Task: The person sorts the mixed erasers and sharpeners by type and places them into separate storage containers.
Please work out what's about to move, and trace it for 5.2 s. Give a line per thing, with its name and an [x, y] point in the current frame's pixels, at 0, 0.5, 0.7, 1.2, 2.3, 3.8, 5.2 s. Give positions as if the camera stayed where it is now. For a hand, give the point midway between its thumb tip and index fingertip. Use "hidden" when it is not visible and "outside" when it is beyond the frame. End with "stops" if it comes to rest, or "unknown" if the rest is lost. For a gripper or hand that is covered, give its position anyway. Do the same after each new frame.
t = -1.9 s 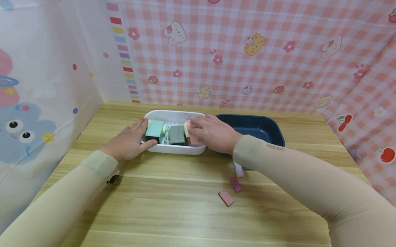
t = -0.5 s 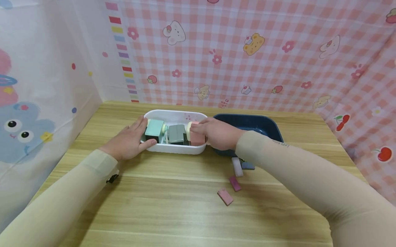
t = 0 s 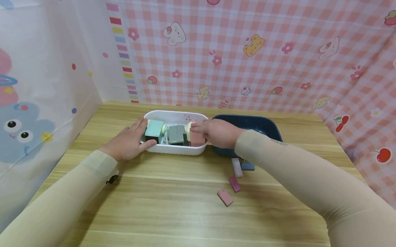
pink and cream pencil sharpener: [196, 135] [196, 135] [194, 135] [194, 130] [196, 126] [200, 125] [200, 125]
right hand: [194, 131] [194, 133] [191, 134] [191, 127] [191, 135] [251, 120] [259, 131]

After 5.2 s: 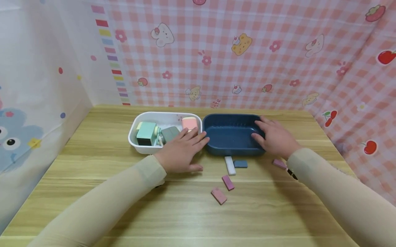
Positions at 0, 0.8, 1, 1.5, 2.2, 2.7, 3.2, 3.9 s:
right hand: [250, 129] [239, 148] [236, 153] [232, 164] [225, 184] [219, 197] stops

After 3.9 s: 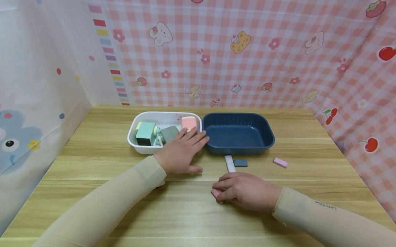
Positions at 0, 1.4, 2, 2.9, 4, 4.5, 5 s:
salmon pink eraser: [217, 194] [215, 181] [218, 162] [223, 135] [217, 128] [215, 129] [216, 125]
right hand: [216, 197] [215, 184] [220, 166] [222, 141] [215, 132] [214, 133] [215, 130]

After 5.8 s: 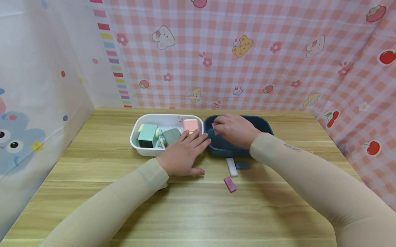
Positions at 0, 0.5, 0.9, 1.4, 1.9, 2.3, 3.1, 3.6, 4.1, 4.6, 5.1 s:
salmon pink eraser: [216, 129] [219, 143] stops
right hand: [214, 132] [215, 132] [219, 133] [236, 134] [256, 139] [270, 148] [274, 165] [274, 165] [273, 166] [275, 169] [274, 170]

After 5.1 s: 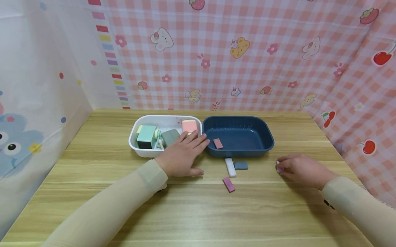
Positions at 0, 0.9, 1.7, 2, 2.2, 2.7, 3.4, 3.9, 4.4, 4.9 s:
light pink eraser: [279, 167] [276, 163] [268, 149] [263, 145] [261, 142] [254, 135] [241, 129] [231, 127] [221, 127] [217, 129]
right hand: [272, 170] [266, 166] [261, 154] [258, 151] [254, 148] [248, 140] [237, 134] [227, 131] [219, 131] [216, 133]

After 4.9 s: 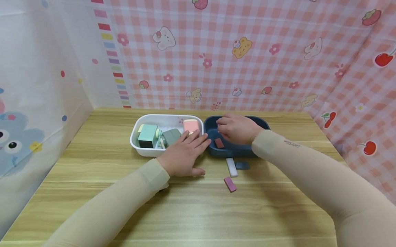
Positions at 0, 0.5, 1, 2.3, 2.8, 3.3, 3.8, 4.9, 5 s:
right hand: [218, 133] [214, 133] [214, 132] [220, 141] [224, 163] [225, 184] stops

